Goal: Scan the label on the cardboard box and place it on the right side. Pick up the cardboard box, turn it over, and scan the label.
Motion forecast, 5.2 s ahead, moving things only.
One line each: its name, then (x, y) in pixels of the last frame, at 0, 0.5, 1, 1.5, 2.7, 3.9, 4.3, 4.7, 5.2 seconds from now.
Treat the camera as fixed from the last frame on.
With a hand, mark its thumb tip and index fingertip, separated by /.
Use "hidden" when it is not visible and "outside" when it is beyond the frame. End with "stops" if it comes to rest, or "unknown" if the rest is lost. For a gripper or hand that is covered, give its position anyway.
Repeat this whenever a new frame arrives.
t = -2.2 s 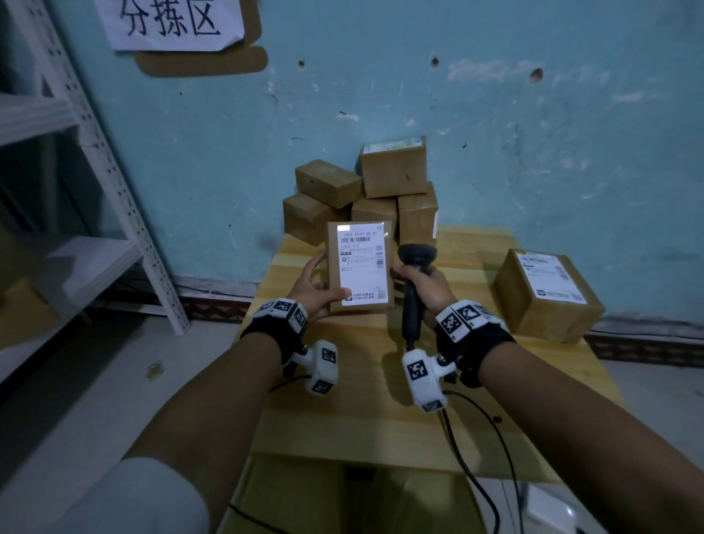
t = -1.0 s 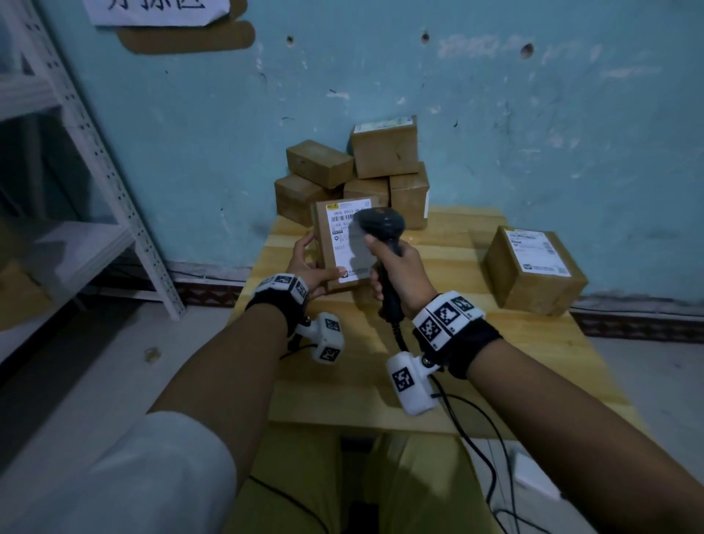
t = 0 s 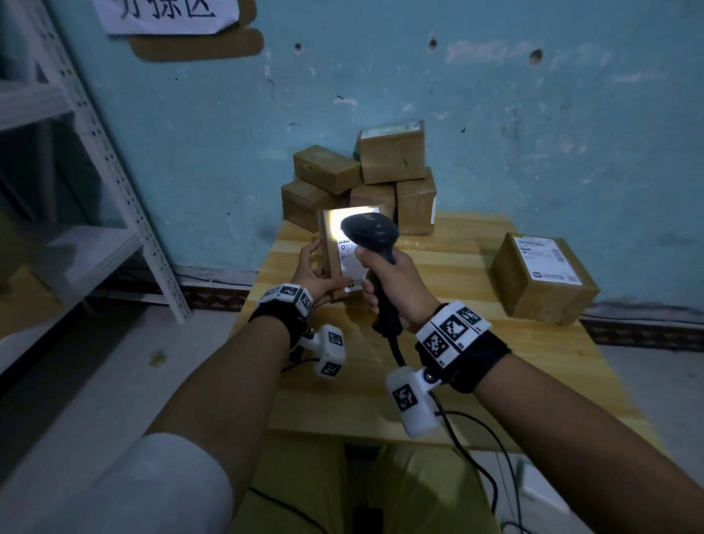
black handheld barcode scanner: (378, 261) (386, 267) (387, 271) (392, 267) (524, 280) (497, 276) (453, 225) (441, 183) (459, 114)
cardboard box with yellow-marked white label: (344, 249) (346, 251) (345, 251) (348, 247) (476, 268) (473, 259) (484, 261) stops
left hand: (351, 285)/(322, 245) (347, 285)/(322, 245) (348, 287)/(321, 246) (349, 284)/(319, 246) (474, 263)/(472, 282) (458, 260)/(437, 269) (361, 217)/(360, 228) (312, 182)/(315, 198) (337, 97)/(340, 116)
right hand: (355, 251)/(361, 262) (363, 257)/(367, 264) (360, 258)/(367, 272) (369, 275)/(372, 273) (494, 275)/(500, 263) (471, 278)/(476, 273) (426, 219)/(433, 223) (411, 174)/(416, 183) (442, 105)/(444, 112)

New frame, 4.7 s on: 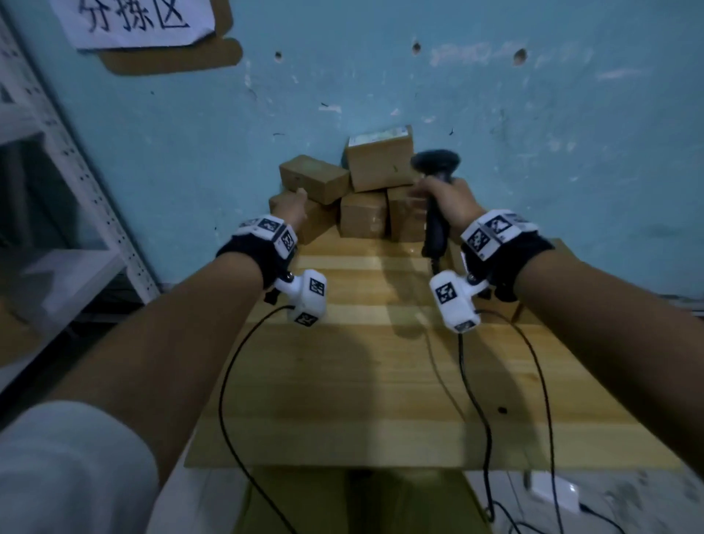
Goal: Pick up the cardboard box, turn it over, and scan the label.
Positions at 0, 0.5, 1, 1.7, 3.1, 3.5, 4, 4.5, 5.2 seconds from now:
black handheld barcode scanner: (437, 193) (448, 118) (421, 149) (432, 121) (398, 258) (400, 250) (404, 258) (414, 274) (408, 318)
taped cardboard box with blue-marked label: (381, 159) (381, 159) (380, 158) (372, 134) (356, 295) (354, 280) (356, 279) (357, 291) (357, 287)
left hand: (301, 196)/(305, 212) (322, 106)/(326, 125) (347, 121)/(341, 138) (330, 96)/(324, 125) (361, 309)/(320, 303) (347, 298)/(317, 271) (356, 296)/(320, 261) (362, 314)/(321, 277) (358, 318)/(315, 287)
right hand: (405, 184)/(411, 193) (430, 110)/(434, 117) (403, 135)/(406, 145) (408, 102)/(416, 115) (369, 261)/(377, 249) (379, 251)/(381, 244) (382, 254)/(386, 242) (388, 271)/(393, 254) (384, 312)/(385, 318)

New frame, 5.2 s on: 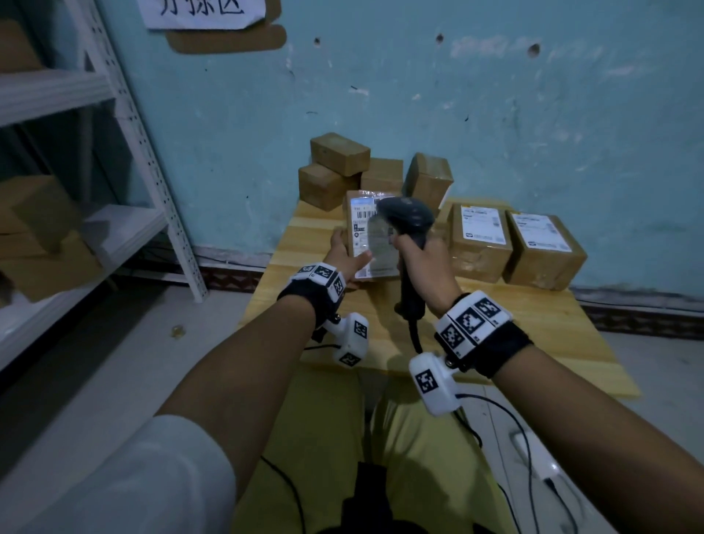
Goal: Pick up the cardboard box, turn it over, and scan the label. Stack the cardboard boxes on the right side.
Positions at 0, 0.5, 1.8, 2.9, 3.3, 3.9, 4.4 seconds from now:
black handheld barcode scanner: (409, 244) (395, 253) (400, 254) (403, 251) (418, 241) (522, 167) (639, 190)
taped cardboard box with blue-marked label: (371, 235) (368, 233) (369, 230) (368, 228) (373, 228) (464, 157) (572, 184)
left hand: (369, 255)/(336, 232) (373, 254)/(340, 230) (380, 250)/(342, 227) (372, 250)/(347, 232) (373, 247)/(360, 240) (477, 150)/(448, 167) (594, 163)/(548, 177)
right hand: (391, 238)/(391, 244) (376, 249)/(380, 262) (379, 250)/(384, 259) (383, 244)/(387, 238) (394, 228)/(407, 234) (500, 162)/(518, 158) (614, 175)/(632, 179)

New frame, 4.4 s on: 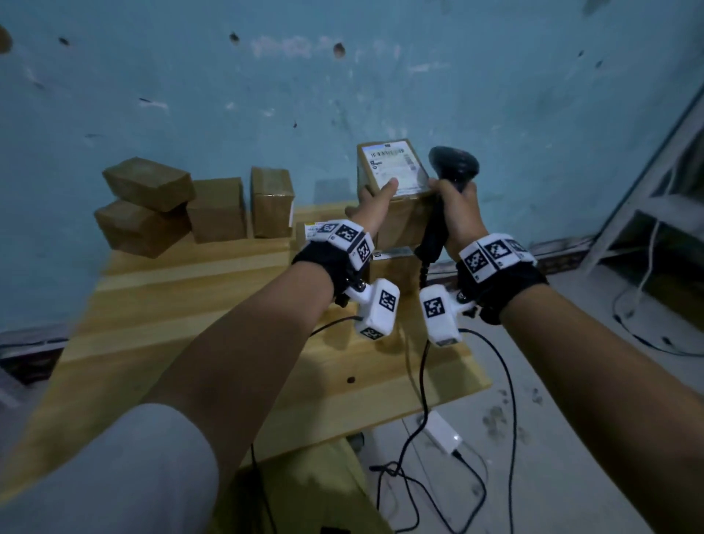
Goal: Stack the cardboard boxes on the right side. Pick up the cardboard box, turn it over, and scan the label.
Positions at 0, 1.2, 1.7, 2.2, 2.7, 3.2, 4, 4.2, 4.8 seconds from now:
black handheld barcode scanner: (445, 193) (430, 202) (435, 203) (464, 232) (438, 256) (434, 257) (465, 226) (438, 214) (319, 182)
cardboard box with yellow-marked white label: (313, 233) (313, 233) (313, 233) (313, 233) (335, 258) (336, 260) (325, 261) stops
taped cardboard box with blue-marked label: (395, 190) (389, 207) stops
left hand: (399, 174)/(372, 186) (368, 188)/(349, 198) (378, 197)/(374, 205) (296, 221)/(300, 233) (315, 231)/(312, 248) (325, 237)/(317, 250) (292, 231)/(289, 241) (271, 217)/(268, 232) (226, 168)/(239, 186)
right hand: (421, 182)/(438, 182) (411, 191)/(427, 191) (415, 191)/(431, 191) (448, 214)/(448, 217) (428, 240)/(426, 247) (421, 241)/(417, 250) (450, 214)/(467, 217) (417, 195)/(441, 200) (288, 161)/(312, 175)

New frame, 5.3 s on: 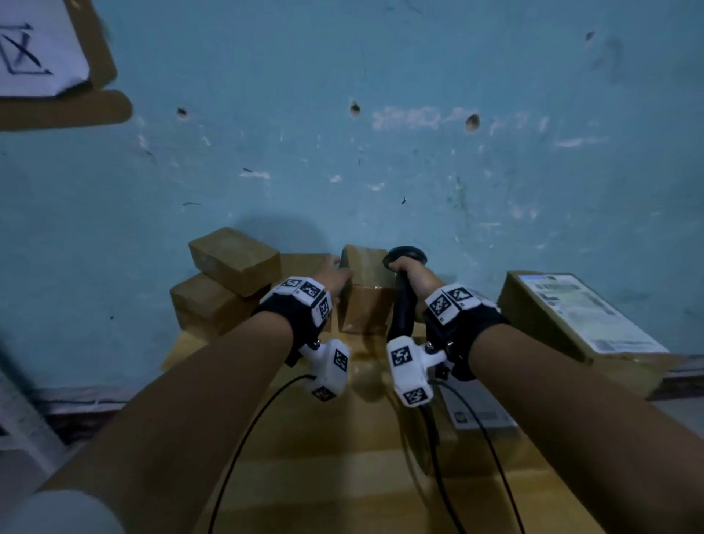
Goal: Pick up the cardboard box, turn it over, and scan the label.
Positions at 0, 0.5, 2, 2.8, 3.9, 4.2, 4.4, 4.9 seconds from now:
black handheld barcode scanner: (404, 286) (394, 285) (343, 440) (343, 432) (289, 521) outside outside outside
cardboard box with yellow-marked white label: (366, 288) (361, 291) (253, 418) (265, 405) (252, 406) stops
left hand: (352, 272)/(340, 261) (374, 244)/(336, 250) (242, 483)/(199, 441) (259, 477)/(219, 423) (251, 484)/(235, 427) (249, 489)/(236, 434) (255, 489)/(241, 434) (250, 487)/(233, 433)
right hand: (384, 271)/(386, 279) (371, 265)/(388, 271) (311, 438)/(326, 405) (312, 427)/(333, 396) (247, 512)/(254, 527) outside outside outside

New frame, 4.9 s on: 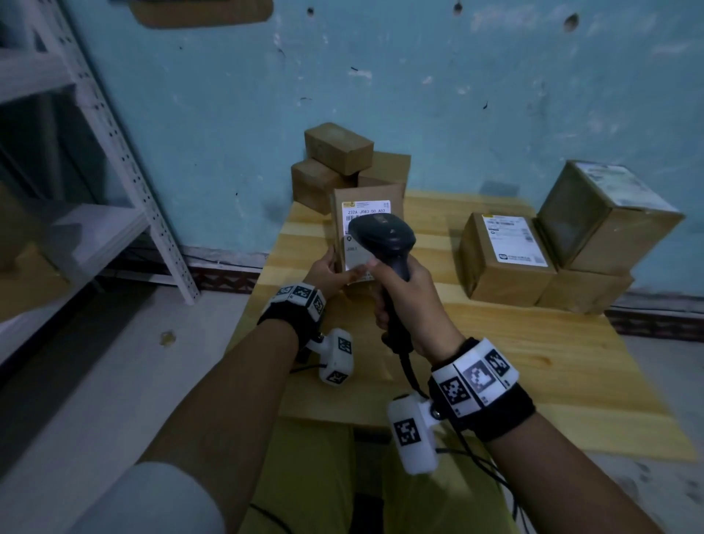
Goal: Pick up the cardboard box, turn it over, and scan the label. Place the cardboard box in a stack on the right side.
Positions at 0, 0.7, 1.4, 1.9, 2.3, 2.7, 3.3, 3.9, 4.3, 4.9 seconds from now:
black handheld barcode scanner: (392, 268) (395, 267) (457, 261) (526, 230) (564, 234) (565, 240) (568, 240) (564, 240) (538, 227) (412, 182)
cardboard box with yellow-marked white label: (362, 231) (363, 230) (418, 239) (501, 206) (539, 211) (544, 210) (534, 210) (542, 210) (521, 210) (521, 210)
left hand: (364, 267)/(349, 246) (363, 269)/(350, 248) (405, 248)/(389, 267) (487, 193)/(464, 222) (518, 193)/(503, 227) (507, 203)/(514, 218) (509, 210)/(476, 223) (512, 201)/(490, 215) (453, 191)/(438, 202) (320, 194)/(321, 194)
right hand: (369, 261)/(372, 264) (371, 264)/(377, 263) (431, 254)/(440, 254) (496, 226)/(515, 209) (533, 228)/(549, 213) (539, 233)/(558, 210) (544, 233)/(566, 209) (537, 235)/(562, 211) (510, 233)/(530, 215) (390, 175)/(394, 183)

